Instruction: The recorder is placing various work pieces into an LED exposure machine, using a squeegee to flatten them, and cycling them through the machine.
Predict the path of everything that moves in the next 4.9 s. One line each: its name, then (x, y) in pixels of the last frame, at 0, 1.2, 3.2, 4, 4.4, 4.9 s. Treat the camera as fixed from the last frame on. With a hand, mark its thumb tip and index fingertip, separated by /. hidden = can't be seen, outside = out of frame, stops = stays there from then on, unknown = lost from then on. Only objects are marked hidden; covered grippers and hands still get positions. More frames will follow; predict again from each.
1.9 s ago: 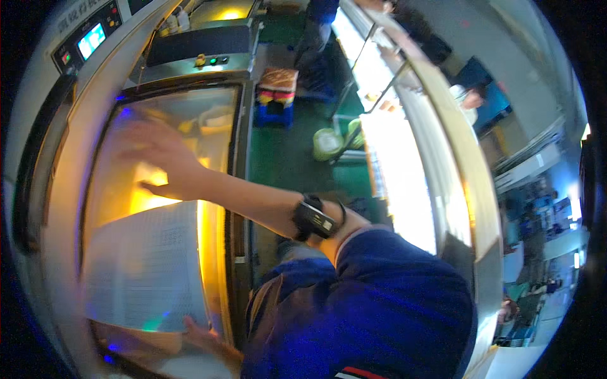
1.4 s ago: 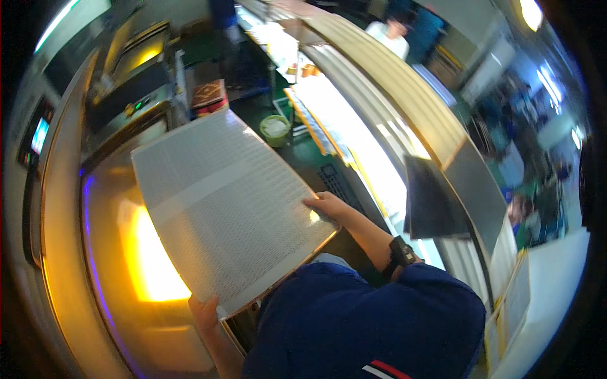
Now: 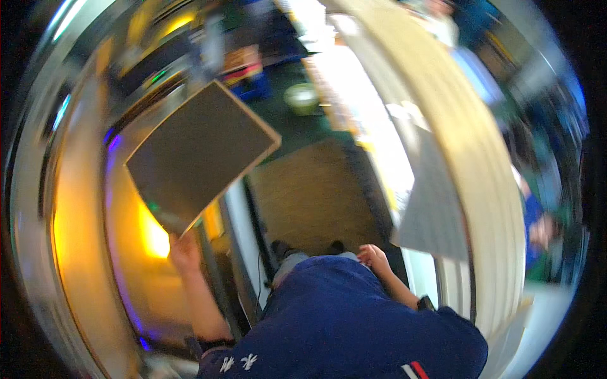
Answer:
upper exposure frame with clear lid and black handle: (78, 218) (105, 291) (180, 225) (161, 234) (167, 237) (167, 237)
yellow squeegee with blue edge: hidden hidden hidden (249, 100) (194, 238) (151, 279)
dark panel with copper edges: (201, 153) (150, 281) (148, 277) stops
left hand: (175, 233)/(178, 224) (179, 287)/(171, 281) (194, 243)/(183, 246) (190, 244)/(177, 247) (221, 275)/(200, 271) (161, 314)/(153, 302)
right hand: (368, 244)/(360, 249) (68, 180)/(58, 167) (238, 172)/(233, 174) (288, 102)/(286, 98) (185, 201)/(180, 213) (147, 247)/(142, 258)

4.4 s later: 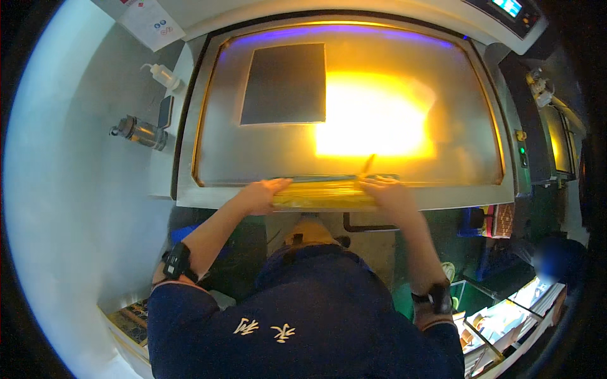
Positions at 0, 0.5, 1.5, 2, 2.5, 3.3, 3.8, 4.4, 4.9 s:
upper exposure frame with clear lid and black handle: (346, 109) (346, 109) (346, 109) (346, 109) (346, 109) (346, 109) (346, 109) (382, 113) (389, 120)
yellow squeegee with blue edge: (327, 192) (288, 86) (309, 171) (317, 36) (320, 113) (355, 247) hidden hidden hidden
left hand: (279, 212)/(289, 180) (243, 91)/(259, 79) (260, 177)/(279, 155) (283, 41)/(292, 33) (267, 120)/(280, 104) (309, 256)/(329, 244) (294, 225)/(292, 215) (293, 210)/(283, 200) (348, 231)/(324, 211)
right hand: (374, 196)/(362, 183) (330, 89)/(317, 75) (360, 183)/(344, 159) (354, 40)/(340, 28) (354, 121)/(340, 108) (396, 256)/(386, 240) (392, 295)/(392, 288) (477, 232)/(479, 228) (504, 166)/(518, 158)

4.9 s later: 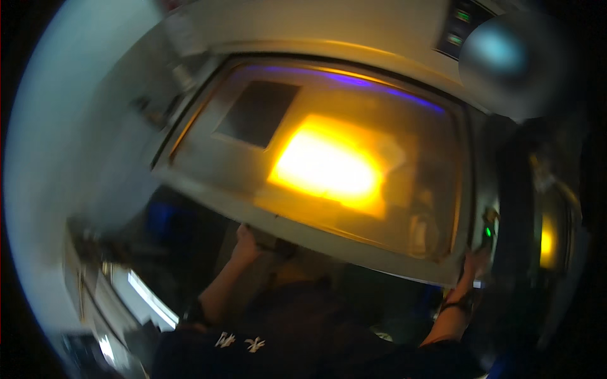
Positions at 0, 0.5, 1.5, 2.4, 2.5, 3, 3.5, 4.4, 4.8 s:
upper exposure frame with clear lid and black handle: (322, 161) (324, 165) (358, 173) (292, 135) (291, 132) (300, 137) (309, 128) (329, 83) (318, 64)
lower exposure frame with clear lid and black handle: hidden hidden hidden hidden hidden hidden hidden (324, 112) (307, 119)
left hand: (262, 248)/(247, 222) (262, 242)/(247, 223) (251, 252)/(231, 221) (220, 203)/(228, 206) (219, 195)/(228, 200) (216, 196)/(229, 202) (225, 181)/(235, 186) (231, 229)/(234, 228) (212, 212)/(217, 208)
right hand: (470, 248)/(491, 242) (477, 242)/(497, 244) (470, 247)/(493, 249) (285, 253)/(295, 234) (284, 253)/(294, 234) (278, 256)/(291, 237) (293, 220)/(300, 206) (325, 127)/(333, 113) (304, 190)/(315, 186)

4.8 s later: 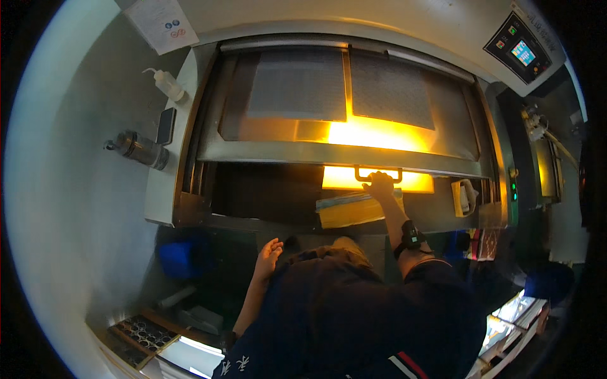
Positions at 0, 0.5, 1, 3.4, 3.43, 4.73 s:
lower exposure frame with clear lid and black handle: (346, 109) (338, 157) (399, 146) (484, 111) stops
gray patterned panel: (299, 87) (299, 87) hidden (432, 234) (431, 247) outside
gray patterned panel: (391, 93) (391, 93) hidden (431, 364) (434, 360) (433, 355)
left hand: (279, 248)/(276, 239) (291, 237)/(294, 222) (196, 191)/(242, 128) (373, 176)/(381, 163) (381, 184)/(388, 171) (463, 356)/(468, 365)
right hand: (362, 186)/(370, 179) (365, 251)/(382, 250) (426, 201)/(445, 196) (400, 354)/(399, 344) (401, 354)/(402, 343) outside

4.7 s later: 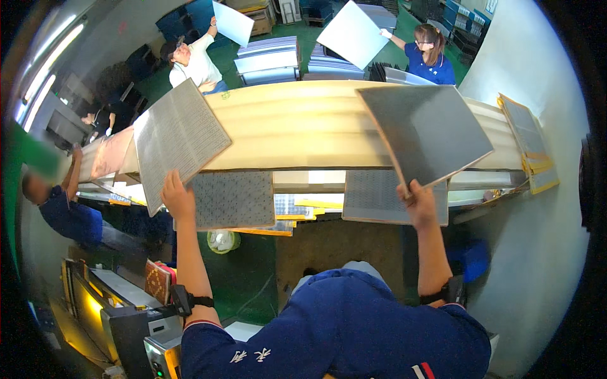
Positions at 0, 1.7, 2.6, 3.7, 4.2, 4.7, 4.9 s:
lower exposure frame with clear lid and black handle: outside outside outside outside outside (339, 375) (341, 376)
yellow squeegee with blue edge: (347, 350) (347, 350) (347, 350) (347, 350) (347, 350) (330, 341) (317, 344)
dark glossy panel: (178, 140) outside (411, 373) outside stops
gray finely patterned panel: (425, 133) (341, 369) outside outside stops
left hand: (185, 187)/(173, 170) outside (407, 359)/(406, 369) (372, 365)/(376, 378) (379, 361)/(380, 377) (378, 362)/(379, 377) unknown
right hand: (415, 180)/(404, 184) (344, 311)/(338, 310) (324, 367)/(314, 378) (339, 317)/(327, 320) (347, 302)/(352, 305) (313, 318)/(313, 323) (298, 312)/(302, 321)

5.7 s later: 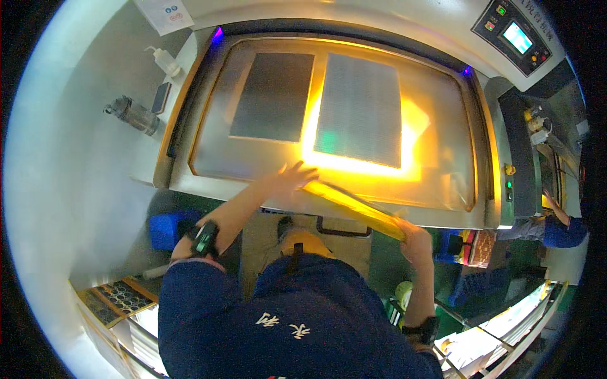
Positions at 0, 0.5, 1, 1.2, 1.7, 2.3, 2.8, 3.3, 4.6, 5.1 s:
yellow squeegee with blue edge: (356, 208) (274, 144) (276, 104) (262, 167) (299, 60) (291, 195) (347, 168) (344, 62) (364, 95) (358, 193)
left hand: (302, 206)/(316, 174) (232, 144)/(248, 127) (240, 101)/(253, 89) (218, 178)/(236, 165) (262, 56)/(275, 45) (243, 197)/(263, 179) (304, 163)/(320, 148) (313, 59)/(324, 48) (339, 88)/(349, 75) (324, 203)/(339, 183)
right hand: (403, 236)/(397, 220) (314, 144)/(304, 129) (313, 106)/(306, 90) (303, 185)/(297, 170) (331, 58)/(320, 44) (330, 205)/(323, 187) (388, 173)/(382, 157) (379, 65)/(371, 53) (403, 99)/(396, 89) (453, 176)/(460, 167)

